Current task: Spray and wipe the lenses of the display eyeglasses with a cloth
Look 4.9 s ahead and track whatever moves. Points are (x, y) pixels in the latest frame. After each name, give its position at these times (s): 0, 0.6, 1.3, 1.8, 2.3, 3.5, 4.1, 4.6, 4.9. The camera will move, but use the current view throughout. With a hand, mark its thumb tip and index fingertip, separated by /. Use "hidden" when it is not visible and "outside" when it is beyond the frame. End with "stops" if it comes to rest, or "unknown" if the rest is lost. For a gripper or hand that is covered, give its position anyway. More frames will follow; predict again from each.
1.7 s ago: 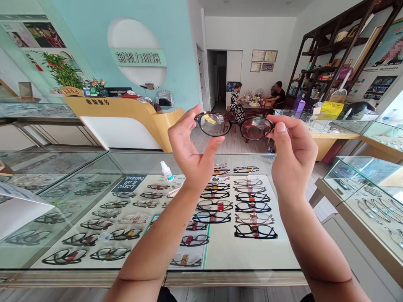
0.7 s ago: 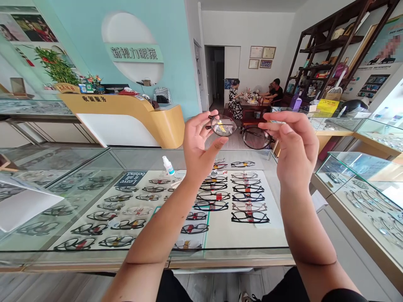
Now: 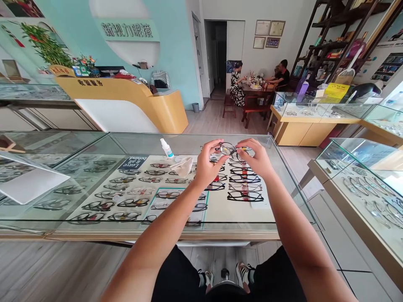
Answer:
round dark-framed eyeglasses: (232, 151) (231, 150) (225, 147) (247, 140) (247, 152) (242, 153) stops
black eyeglasses with yellow tag: (242, 148) (242, 148) (242, 148) (242, 148) (242, 148) (243, 143) (220, 151) (225, 157) (225, 157)
left hand: (229, 156)/(220, 141) (229, 158)/(222, 141) (227, 152)/(224, 155) (236, 142)/(237, 143) (239, 152)/(241, 152) (243, 144)/(240, 144) (221, 152)/(217, 154) (223, 157)/(220, 159) (225, 160)/(221, 161)
right hand: (238, 149)/(236, 150) (235, 154)/(235, 156) (226, 159)/(221, 154) unknown

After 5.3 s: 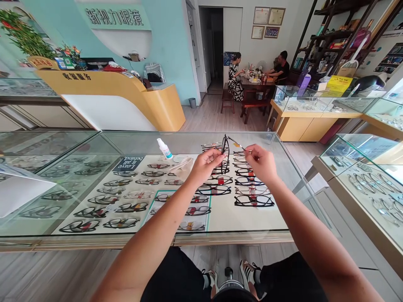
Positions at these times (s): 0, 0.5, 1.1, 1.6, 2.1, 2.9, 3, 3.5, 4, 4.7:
black eyeglasses with yellow tag: (225, 154) (222, 152) (227, 157) (211, 144) (220, 150) (236, 152) (236, 151) (237, 149) (228, 158) (233, 152)
small white spray bottle: (165, 149) (165, 149) (165, 149) (165, 149) (165, 149) (165, 149) (165, 149) (167, 142) (210, 159) (214, 162)
left hand: (225, 156)/(222, 157) (224, 153)/(222, 155) (229, 158)/(226, 159) (212, 146)/(210, 149) (221, 153)/(219, 153) (175, 141)/(163, 134) (170, 143)/(152, 137) (178, 137)/(174, 139) (205, 141)/(213, 162) (217, 152)/(217, 165)
right hand: (246, 154)/(245, 155) (244, 153)/(242, 145) (232, 164)/(233, 158) (237, 159)/(238, 159) (228, 165)/(227, 154) (230, 162)/(228, 158) (232, 161)/(229, 156) (234, 158)/(230, 155) (227, 165)/(221, 165) (233, 159)/(224, 158)

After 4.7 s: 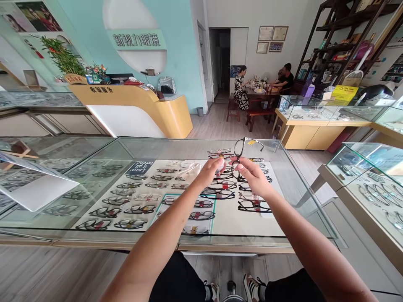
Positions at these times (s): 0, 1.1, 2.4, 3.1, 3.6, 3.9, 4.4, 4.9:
small white spray bottle: (220, 166) hidden (164, 157) stops
beige cleaning cloth: (191, 171) (191, 171) (192, 174) (190, 170) (186, 164) (187, 164) (203, 161) (220, 185)
right hand: (237, 164)/(229, 163) (242, 160)/(236, 161) (243, 160)/(235, 160) (243, 160)/(237, 163) (242, 161)/(237, 164) (241, 162)/(236, 165) (241, 162)/(233, 166) (242, 171)/(230, 172)

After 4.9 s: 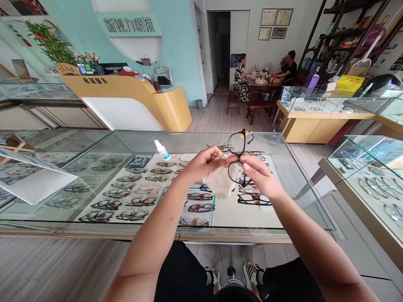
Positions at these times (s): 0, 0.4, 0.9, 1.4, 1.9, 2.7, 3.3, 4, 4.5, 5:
black eyeglasses with yellow tag: (238, 157) (243, 152) (245, 151) (242, 155) (235, 162) (233, 164) stops
beige cleaning cloth: (219, 179) (224, 178) (225, 173) (229, 181) (214, 159) (227, 153) (228, 157) (231, 156) stops
left hand: (228, 158)/(216, 162) (231, 161)/(224, 164) (233, 165)/(222, 165) (236, 164)/(226, 169) (218, 149)/(208, 153) (229, 155)/(219, 158) (234, 157)/(221, 151) (228, 154)/(232, 154) (232, 159)/(225, 155) (234, 162)/(229, 153)
right hand: (242, 165)/(229, 165) (245, 158)/(234, 159) (248, 158)/(237, 156) (245, 161)/(233, 161) (237, 164)/(227, 171) (232, 164)/(225, 174) (229, 168)/(225, 178) (230, 169)/(223, 178) (232, 167)/(228, 181) (231, 167)/(227, 181)

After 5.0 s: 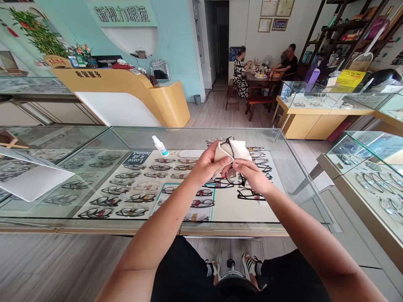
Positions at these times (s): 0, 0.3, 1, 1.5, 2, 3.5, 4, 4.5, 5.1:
black eyeglasses with yellow tag: (231, 161) (231, 161) (231, 161) (230, 161) (228, 163) (222, 158) (226, 161) stops
beige cleaning cloth: (232, 152) (231, 153) (229, 153) (227, 156) (225, 160) (217, 155) (223, 157) stops
left hand: (233, 158)/(228, 148) (233, 158)/(220, 148) (236, 162)/(229, 153) (233, 160)/(228, 157) (233, 157)/(225, 159) (222, 147)/(217, 150) (228, 151)/(222, 153) (236, 157)/(226, 153) (236, 158)/(224, 158)
right hand: (230, 163)/(226, 177) (230, 162)/(226, 177) (230, 163)/(225, 178) (230, 164)/(226, 179) (227, 168)/(224, 182) (240, 154)/(237, 159) (240, 155)/(249, 170) (228, 163)/(231, 173) (230, 167)/(226, 175)

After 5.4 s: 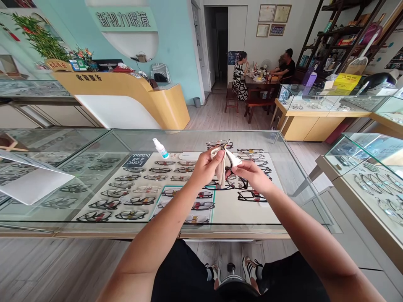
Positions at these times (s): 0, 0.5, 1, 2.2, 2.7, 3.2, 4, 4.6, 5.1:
black eyeglasses with yellow tag: (229, 165) (232, 166) (233, 166) (234, 166) (231, 167) (235, 165) (239, 161) (246, 151) (240, 156)
beige cleaning cloth: (224, 162) (227, 156) (225, 159) (224, 160) (226, 157) (224, 159) (222, 156) (230, 170) (234, 172)
left hand: (225, 150)/(221, 162) (236, 167)/(227, 158) (225, 154)/(225, 160) (225, 159)/(227, 160) (234, 164)/(228, 160) (225, 155)/(226, 158) (216, 144)/(219, 152) (230, 158)/(230, 169) (237, 160)/(240, 167)
right hand: (230, 167)/(229, 178) (233, 167)/(232, 175) (232, 166)/(232, 176) (234, 165)/(235, 174) (231, 167)/(230, 178) (234, 163)/(237, 173) (241, 158)/(242, 169) (250, 150)/(244, 159) (242, 157)/(235, 162)

